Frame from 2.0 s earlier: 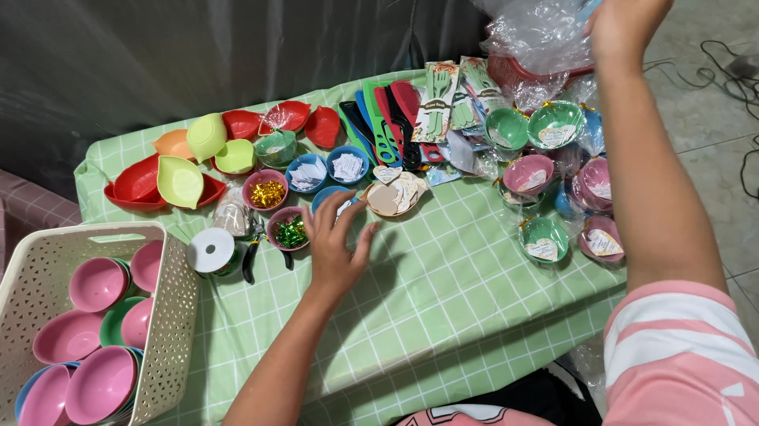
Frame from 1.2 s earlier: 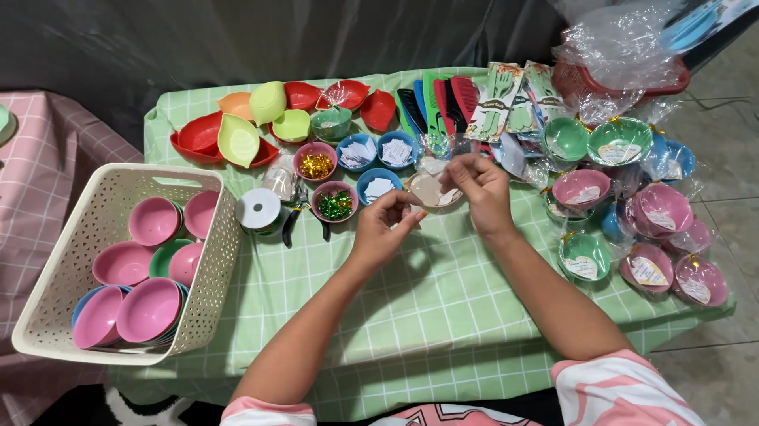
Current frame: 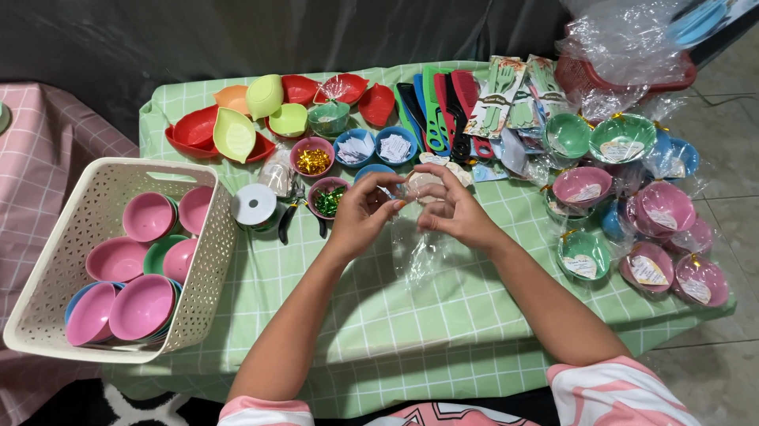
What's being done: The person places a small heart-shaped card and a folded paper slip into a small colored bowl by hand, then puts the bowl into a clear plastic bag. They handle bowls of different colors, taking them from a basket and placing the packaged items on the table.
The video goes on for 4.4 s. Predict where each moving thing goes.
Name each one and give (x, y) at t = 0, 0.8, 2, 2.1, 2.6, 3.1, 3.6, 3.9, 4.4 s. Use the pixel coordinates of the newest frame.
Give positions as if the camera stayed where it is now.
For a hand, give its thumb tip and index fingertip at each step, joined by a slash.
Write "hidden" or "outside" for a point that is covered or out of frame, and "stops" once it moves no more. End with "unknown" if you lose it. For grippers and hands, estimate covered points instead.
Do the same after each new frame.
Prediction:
small pink bowl: (142, 306) (142, 306) (151, 275) (140, 269) (380, 192) (404, 196) (398, 193) (397, 191) (407, 197)
clear plastic bag: (421, 243) (441, 263) (425, 242) (420, 242) (435, 288) (419, 266) (434, 255) (434, 257) (449, 258)
left hand: (403, 200)/(403, 178) (417, 233)/(416, 230) (128, 274)/(147, 250) (112, 276)/(131, 240) (359, 179)/(367, 166) (387, 199)/(378, 166) (379, 195)/(376, 172) (381, 197)/(375, 173) (389, 202)/(386, 179)
right hand: (414, 225)/(417, 166) (433, 204)/(436, 211) (452, 189)/(454, 200) (449, 188)/(450, 199) (422, 232)/(425, 240) (417, 227)/(411, 218) (421, 216)/(416, 180) (421, 218)/(417, 186) (427, 205)/(428, 176)

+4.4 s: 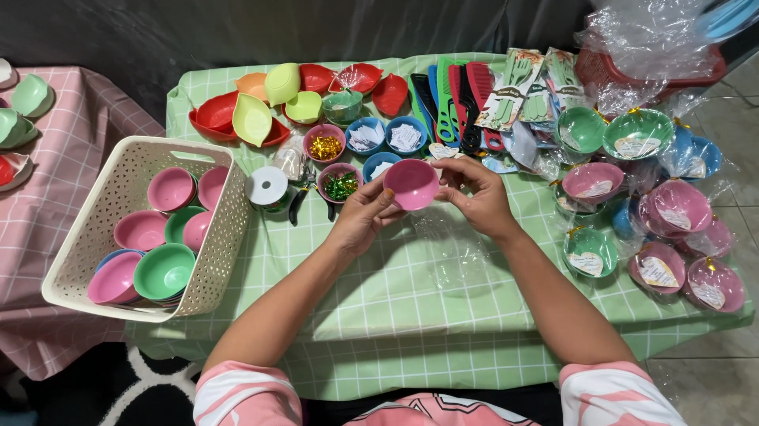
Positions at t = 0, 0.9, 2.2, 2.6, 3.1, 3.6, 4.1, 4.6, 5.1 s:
small pink bowl: (412, 185) (418, 187) (422, 194) (418, 188) (412, 181) (408, 195) (422, 214) (411, 202) (425, 220)
clear plastic bag: (451, 246) (442, 244) (419, 246) (421, 241) (421, 240) (411, 243) (434, 254) (416, 245) (440, 251)
heart-shaped card: hidden hidden (462, 145) (427, 162) (409, 180) (408, 193) (419, 212) (410, 201) (422, 218)
left hand: (394, 189)/(394, 167) (403, 202)/(401, 169) (403, 203)/(408, 175) (402, 198)/(405, 171) (395, 192)/(400, 171) (386, 192)/(391, 181) (400, 205)/(396, 208) (388, 187)/(385, 192) (404, 200)/(397, 201)
right hand: (430, 193)/(433, 164) (437, 178)/(429, 163) (455, 153)/(461, 121) (439, 158)/(439, 161) (426, 172)/(426, 135) (425, 177)/(417, 167) (432, 178)/(430, 185) stops

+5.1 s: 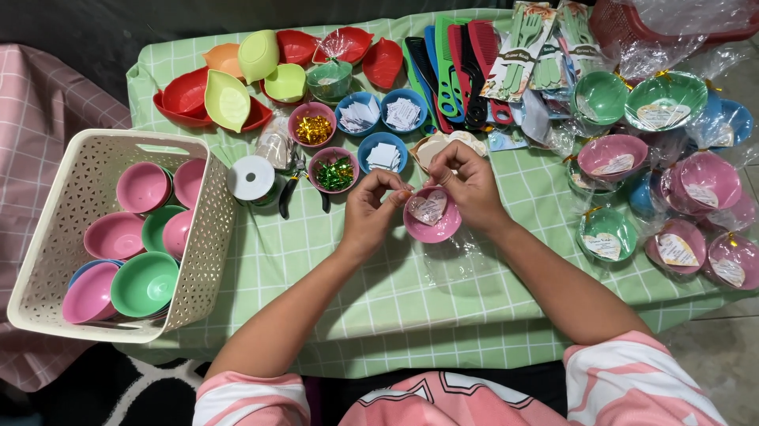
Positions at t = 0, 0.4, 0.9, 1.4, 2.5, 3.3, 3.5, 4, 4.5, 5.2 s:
small pink bowl: (432, 214) (406, 212) (427, 208) (414, 219) (417, 213) (410, 208) (411, 213) (419, 194) (389, 204) (422, 236)
clear plastic bag: (448, 245) (407, 235) (432, 229) (420, 233) (412, 206) (403, 199) (402, 198) (412, 189) (389, 201) (430, 223)
heart-shaped card: (427, 208) (403, 204) (423, 202) (414, 214) (415, 208) (404, 204) (410, 213) (413, 192) (384, 201) (422, 231)
left hand: (406, 189)/(397, 190) (390, 175)/(380, 174) (405, 184)/(416, 173) (402, 187)/(400, 181) (399, 193)/(377, 151) (345, 163)/(345, 146) (421, 192)/(381, 123) (373, 134)/(366, 106) (365, 160)/(377, 166) (433, 203)/(436, 202)
right hand: (431, 164)/(434, 171) (414, 179)/(417, 180) (424, 166)/(433, 160) (421, 176)/(425, 188) (424, 175)/(428, 173) (411, 200)/(414, 144) (412, 201)/(413, 147) (422, 186)/(421, 150) (413, 184)/(400, 185) (433, 170)/(432, 174)

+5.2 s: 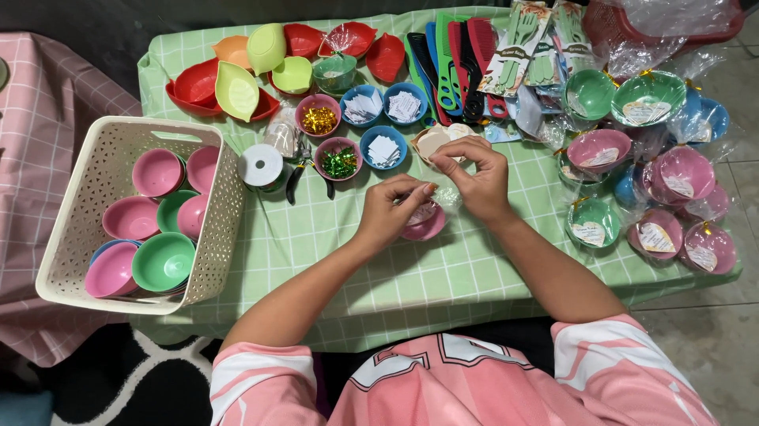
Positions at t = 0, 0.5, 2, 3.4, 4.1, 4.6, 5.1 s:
small pink bowl: (421, 218) (407, 199) (427, 212) (423, 210) (417, 216) (411, 218) (423, 192)
clear plastic bag: (429, 206) (407, 189) (422, 202) (417, 199) (411, 201) (410, 209) (425, 181)
heart-shaped card: (421, 213) (405, 195) (425, 213) (421, 210) hidden hidden (424, 191)
left hand: (432, 188)/(435, 187) (397, 161)/(404, 157) (408, 169)/(408, 168) (409, 165)/(407, 164) (409, 168)/(406, 152) (411, 173)/(410, 166) (420, 173)/(429, 169)
right hand: (432, 156)/(432, 160) (422, 161)/(399, 173) (419, 174)/(411, 191) (413, 173)/(420, 188) (405, 188)/(415, 192) (409, 192)/(412, 192) (426, 160)/(404, 156)

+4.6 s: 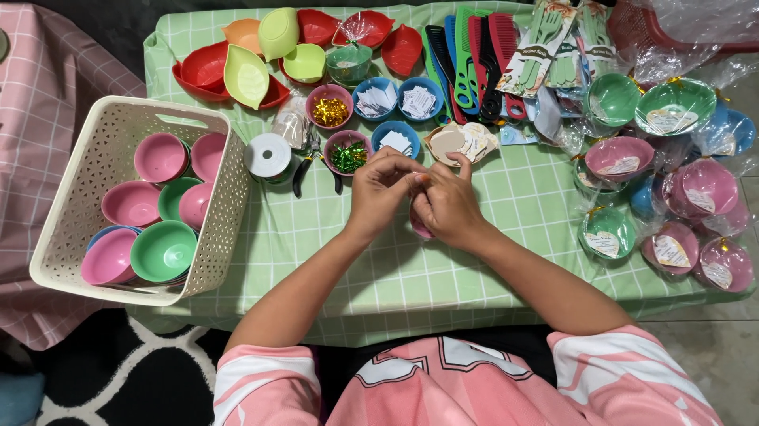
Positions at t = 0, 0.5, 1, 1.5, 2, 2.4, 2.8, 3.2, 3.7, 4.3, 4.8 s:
small pink bowl: (421, 220) (435, 195) (433, 200) (436, 201) (420, 201) (337, 146) (279, 126) (288, 127) (331, 149) (399, 191) (400, 194)
clear plastic bag: (420, 211) (437, 183) (433, 188) (434, 192) (417, 193) (325, 135) (271, 118) (280, 118) (325, 139) (398, 180) (400, 184)
heart-shaped card: hidden (436, 193) (431, 198) (434, 198) (420, 201) (330, 147) (277, 126) (284, 127) (327, 150) (397, 189) (400, 194)
green twist tie: hidden hidden hidden hidden hidden hidden hidden hidden (366, 115) (404, 153) (407, 161)
left hand: (425, 175)/(423, 167) (433, 174)/(442, 170) (429, 176)/(432, 164) (429, 178)/(436, 169) (420, 170)/(423, 161) (314, 117)/(317, 112) (253, 98)/(251, 94) (261, 102)/(262, 96) (317, 116)/(320, 104) (404, 157)/(407, 143) (400, 160)/(395, 132)
right hand: (420, 193)/(422, 193) (441, 162)/(417, 157) (430, 172)/(416, 145) (431, 172)/(435, 169) (426, 185)/(418, 166) (426, 153)/(416, 126) (343, 155)/(339, 149) (333, 142)/(328, 142) (376, 117)/(374, 110) (410, 155)/(410, 148) (414, 163)/(414, 155)

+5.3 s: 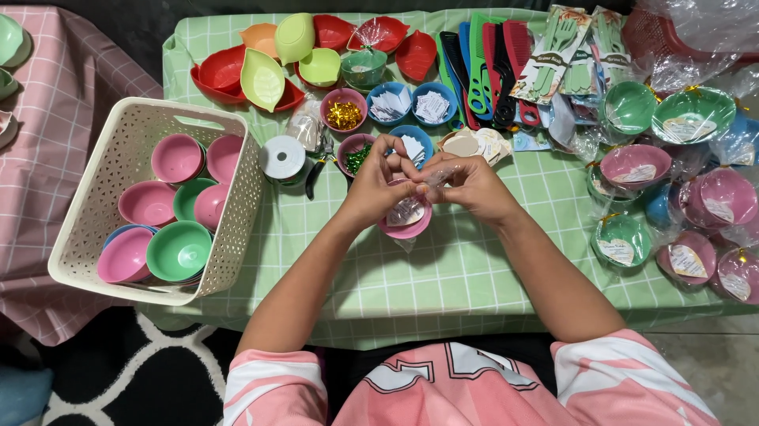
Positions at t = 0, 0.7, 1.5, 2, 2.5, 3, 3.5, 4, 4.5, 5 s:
small pink bowl: (404, 212) (406, 198) (410, 186) (417, 181) (429, 192) (437, 188) stops
clear plastic bag: (412, 202) (410, 192) (417, 181) (429, 176) (440, 179) (443, 177) (438, 179) (436, 184) stops
heart-shaped card: (404, 212) (405, 195) (410, 184) hidden hidden hidden (431, 183) (433, 190) stops
green twist tie: (420, 186) (419, 174) (420, 167) hidden hidden hidden hidden hidden hidden hidden
left hand: (426, 190)/(404, 154) (413, 166)/(419, 163) (412, 163)/(411, 163) (425, 162)/(419, 165) (430, 178)/(434, 183) (439, 176)/(440, 176) (432, 166)/(429, 165) (427, 166)/(430, 157) (417, 165)/(417, 161) (422, 165)/(421, 161)
right hand: (419, 198)/(415, 176) (420, 181)/(424, 174) (429, 174)/(423, 171) (428, 166)/(432, 160) (432, 166)/(437, 160) (438, 163)/(443, 153) (436, 165)/(439, 156) (434, 159)/(431, 154) (423, 173)/(442, 152) (431, 165)/(445, 136)

